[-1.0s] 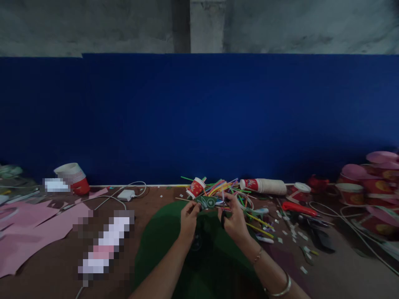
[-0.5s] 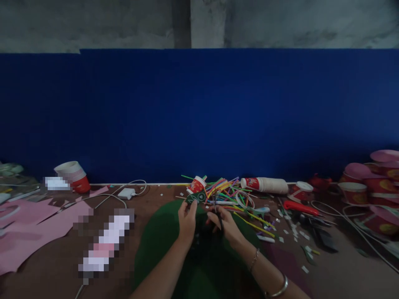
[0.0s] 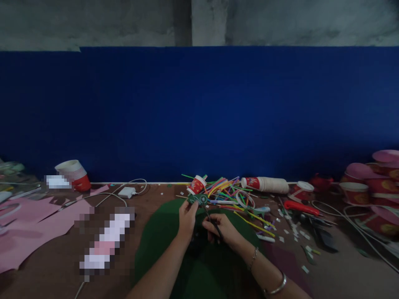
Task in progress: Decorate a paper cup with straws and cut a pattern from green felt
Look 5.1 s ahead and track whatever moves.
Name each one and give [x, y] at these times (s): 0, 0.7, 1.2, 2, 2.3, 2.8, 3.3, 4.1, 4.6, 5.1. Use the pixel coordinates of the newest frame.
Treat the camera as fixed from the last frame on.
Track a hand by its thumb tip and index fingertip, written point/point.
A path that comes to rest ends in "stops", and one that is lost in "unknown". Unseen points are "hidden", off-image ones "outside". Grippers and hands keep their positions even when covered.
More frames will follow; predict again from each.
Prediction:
black scissors: [211, 220] [211, 220] [211, 220] [211, 215] [218, 215] [229, 208] [225, 209] [212, 217] stops
round green felt cutout: [193, 199] [194, 200] [194, 200] [192, 204] [192, 206] [183, 218] stops
round green felt cutout: [203, 199] [204, 200] [204, 200] [201, 211] [205, 207] [218, 202] [210, 207] [204, 202] stops
left hand: [198, 201]/[199, 200] [199, 202]/[200, 200] [200, 202]/[199, 199] [200, 205]/[197, 202] [205, 205]/[196, 204] [212, 208]/[217, 209] [211, 209]/[209, 212] [204, 204]/[200, 214] [206, 205]/[204, 214] [207, 205]/[205, 214]
right hand: [202, 222]/[203, 226] [202, 222]/[204, 228] [201, 224]/[204, 229] [204, 220]/[205, 225] [210, 211]/[211, 215] [220, 203]/[223, 211] [215, 206]/[216, 206] [203, 219]/[205, 221] stops

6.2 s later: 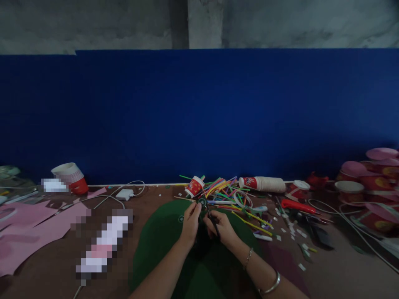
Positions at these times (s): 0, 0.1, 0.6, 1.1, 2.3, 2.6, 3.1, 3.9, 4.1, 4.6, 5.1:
left hand: [202, 204]/[202, 211] [203, 204]/[202, 213] [203, 204]/[203, 212] [200, 203]/[202, 210] [199, 204]/[201, 209] [200, 203]/[202, 208] [200, 204]/[203, 206] [203, 206]/[206, 207] [202, 206]/[206, 206] [203, 205]/[205, 204] [204, 206]/[205, 207]

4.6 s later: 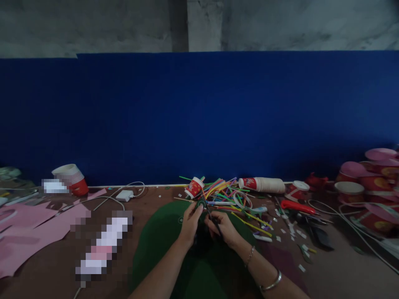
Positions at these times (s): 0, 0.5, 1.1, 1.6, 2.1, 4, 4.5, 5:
left hand: [203, 206]/[205, 204] [204, 207]/[204, 208] [203, 206]/[205, 204] [204, 208]/[204, 207] [204, 206]/[205, 204] [201, 207]/[201, 208] [204, 207]/[205, 212] [203, 209]/[201, 217]

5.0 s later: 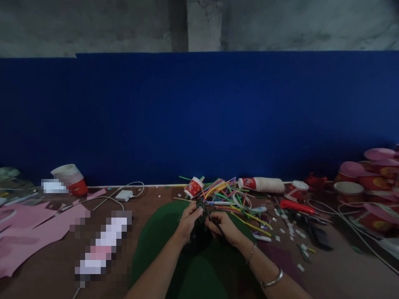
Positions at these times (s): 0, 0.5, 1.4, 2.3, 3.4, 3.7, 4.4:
left hand: [202, 209]/[200, 217] [202, 207]/[204, 212] [204, 208]/[206, 210] [202, 206]/[203, 210] [200, 205]/[202, 210] [199, 205]/[201, 209] [199, 207]/[199, 213]

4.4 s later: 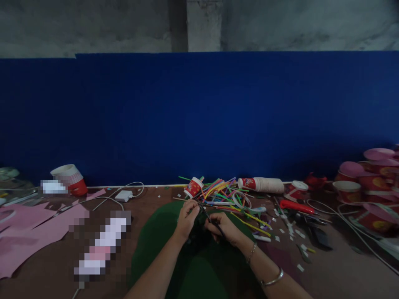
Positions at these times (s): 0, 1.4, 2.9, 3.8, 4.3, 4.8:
black scissors: [211, 221] [218, 214] [207, 219] [208, 222] [218, 211] [211, 220]
round green felt cutout: [201, 210] [196, 202] [186, 223] [189, 228] [190, 230] hidden
left hand: [199, 207]/[198, 213] [196, 201]/[198, 201] [194, 223]/[189, 226] [196, 227]/[192, 234] [195, 226]/[193, 235] [199, 227]/[200, 225]
right hand: [204, 226]/[207, 229] [209, 210]/[210, 214] [211, 228]/[206, 213] [221, 232]/[215, 220] [223, 217]/[218, 207] [210, 227]/[205, 219]

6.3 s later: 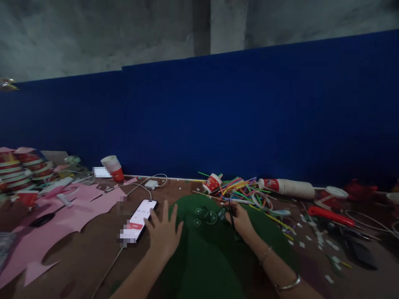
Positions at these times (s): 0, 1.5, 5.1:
left hand: [180, 222]/[176, 206] [182, 209]/[179, 196] outside

